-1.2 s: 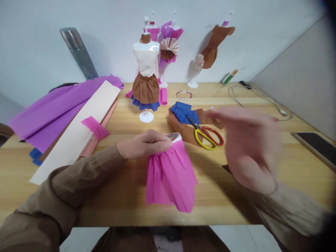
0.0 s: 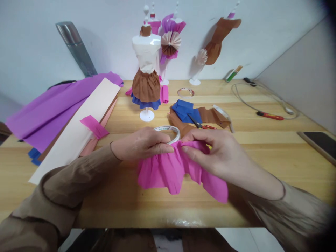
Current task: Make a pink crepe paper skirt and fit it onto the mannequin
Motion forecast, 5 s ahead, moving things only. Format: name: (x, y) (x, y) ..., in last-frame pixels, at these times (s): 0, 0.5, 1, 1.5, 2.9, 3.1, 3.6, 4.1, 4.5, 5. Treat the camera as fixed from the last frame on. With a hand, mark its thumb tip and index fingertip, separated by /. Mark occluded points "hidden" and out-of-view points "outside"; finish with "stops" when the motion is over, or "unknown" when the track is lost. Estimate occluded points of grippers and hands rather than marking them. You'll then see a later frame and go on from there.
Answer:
pink crepe paper skirt: (178, 168) (181, 169) (181, 167) (180, 165) (182, 171) (183, 175) (181, 179) (193, 185) (187, 171) (185, 168)
white double-sided tape roll: (166, 135) (169, 133) (168, 132) (168, 132) (164, 143) (164, 148) (160, 156) (168, 147) (176, 138) (173, 134)
left hand: (178, 149)/(155, 148) (176, 144)/(157, 147) (181, 147)/(157, 147) (180, 148)/(158, 149) (174, 126)/(166, 158) (182, 132)/(165, 163) (178, 140)/(163, 156) (183, 146)/(166, 157) (181, 149)/(167, 156) (181, 150)/(167, 156)
right hand: (182, 148)/(187, 155) (179, 145)/(180, 151) (179, 143)/(189, 148) (178, 143)/(191, 146) (179, 145)/(189, 147) (179, 151)/(188, 151) (178, 157)/(186, 155) (185, 157)/(194, 157) (183, 152)/(190, 155) (185, 151)/(187, 159)

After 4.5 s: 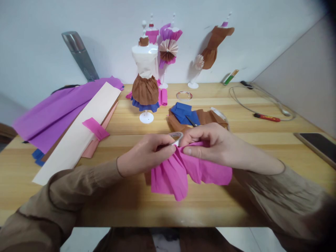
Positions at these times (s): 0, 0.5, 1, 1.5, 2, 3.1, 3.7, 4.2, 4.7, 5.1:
pink crepe paper skirt: (183, 169) (181, 166) (183, 165) (184, 166) (181, 167) (177, 161) (172, 168) (174, 162) (177, 159) (178, 158)
white double-sided tape roll: (172, 139) (170, 135) (170, 135) (170, 137) (172, 139) (169, 135) (168, 140) (167, 134) stops
right hand: (179, 152)/(186, 155) (181, 150)/(184, 158) (182, 147)/(188, 154) (181, 147)/(194, 148) (178, 145)/(193, 145) (178, 144)/(190, 149) (177, 146)/(189, 150) (180, 148)/(190, 153) (179, 147)/(186, 153) (180, 145)/(190, 151)

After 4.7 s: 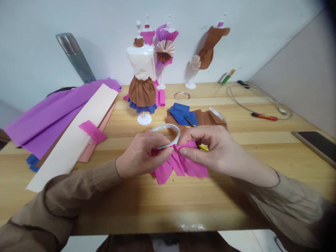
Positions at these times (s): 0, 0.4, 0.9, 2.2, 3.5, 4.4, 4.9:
pink crepe paper skirt: (175, 162) (177, 162) (172, 163) (174, 163) (170, 157) (170, 158) (173, 158)
left hand: (172, 147)/(160, 159) (173, 150)/(164, 161) (172, 146)/(162, 157) (173, 145)/(164, 153) (170, 143)/(162, 151) (173, 145)/(163, 153) (173, 145)/(164, 154)
right hand: (177, 149)/(184, 155) (178, 148)/(188, 154) (176, 145)/(185, 150) (176, 143)/(185, 145) (177, 140)/(188, 149) (178, 139)/(184, 150) (176, 140)/(183, 146)

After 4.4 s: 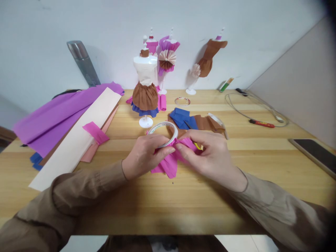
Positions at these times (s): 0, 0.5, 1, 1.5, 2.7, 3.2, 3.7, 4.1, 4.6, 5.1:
pink crepe paper skirt: (171, 160) (174, 160) (174, 161) (178, 158) (181, 169) (179, 166) (176, 172) (177, 177) (180, 174) (178, 174)
white double-sided tape roll: (163, 134) (163, 134) (166, 135) (168, 133) (172, 140) (172, 136) (170, 140) (169, 143) (168, 141) (167, 140)
left hand: (174, 148)/(164, 155) (174, 148)/(165, 155) (176, 150)/(165, 158) (173, 147)/(166, 153) (173, 144)/(158, 153) (175, 145)/(161, 156) (177, 148)/(161, 157) (176, 153)/(163, 159) (173, 152)/(157, 157) (169, 152)/(157, 158)
right hand: (179, 142)/(185, 153) (177, 142)/(183, 148) (172, 146)/(187, 147) (183, 134)/(193, 148) (176, 141)/(184, 147) (176, 142)/(185, 149) (174, 144)/(182, 152) (173, 147)/(180, 155) (174, 146)/(184, 155) (176, 148)/(180, 158)

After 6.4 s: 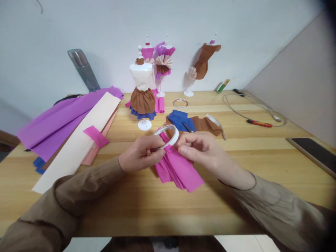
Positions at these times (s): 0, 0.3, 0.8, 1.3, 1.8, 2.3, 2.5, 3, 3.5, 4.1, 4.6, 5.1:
pink crepe paper skirt: (176, 167) (168, 167) (171, 164) (173, 167) (172, 168) (173, 169) (173, 171) (173, 173) (172, 167) (172, 159) stops
white double-sided tape roll: (165, 137) (165, 137) (164, 137) (165, 141) (164, 141) (164, 141) (165, 141) (165, 142) (162, 137) (158, 137) stops
left hand: (166, 152)/(158, 158) (168, 150)/(156, 158) (166, 151)/(158, 160) (168, 154)/(161, 164) (169, 155)/(161, 164) (171, 156)/(163, 167) (169, 155)/(162, 167) (171, 156)/(163, 170) (167, 149)/(159, 164) (168, 152)/(163, 162) stops
right hand: (172, 147)/(182, 156) (173, 156)/(171, 159) (179, 146)/(175, 143) (183, 153)/(178, 151) (180, 154)/(179, 153) (185, 154)/(182, 158) (183, 153)/(179, 154) (186, 156)/(180, 155) (180, 149)/(182, 152) (180, 149)/(180, 156) (176, 150)/(176, 155) (181, 153)/(188, 164)

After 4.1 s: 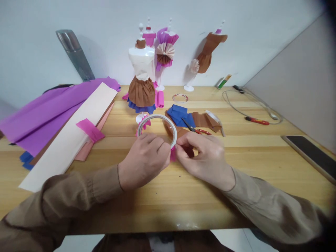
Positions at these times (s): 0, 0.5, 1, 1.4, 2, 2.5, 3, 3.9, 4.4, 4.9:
pink crepe paper skirt: (172, 155) (172, 154) (174, 154) (173, 173) (176, 177) (178, 173) (179, 170) (178, 173) (156, 163) (166, 182)
white double-sided tape roll: (157, 132) (157, 131) (158, 133) (169, 138) (169, 133) (166, 132) (164, 131) (169, 139) (146, 124) (161, 139)
scissors with yellow and red handles: (194, 131) (194, 131) (194, 131) (194, 131) (198, 137) (205, 132) (217, 146) (207, 145) (187, 148) (188, 141)
left hand: (168, 148)/(162, 158) (168, 147)/(161, 158) (167, 150)/(162, 160) (168, 152)/(154, 159) (166, 153)/(154, 161) (164, 147)/(156, 157) (163, 146)/(157, 155) (168, 156)/(157, 168) (146, 147)/(139, 164) (158, 158)/(146, 174)
right hand: (180, 145)/(180, 153) (177, 146)/(177, 151) (182, 149)/(189, 161) (196, 132)/(206, 138) (203, 134)/(205, 134) (204, 135)/(201, 127) (220, 163)/(197, 139) (200, 149)/(193, 147) (185, 151)/(178, 138) (171, 155)/(169, 158)

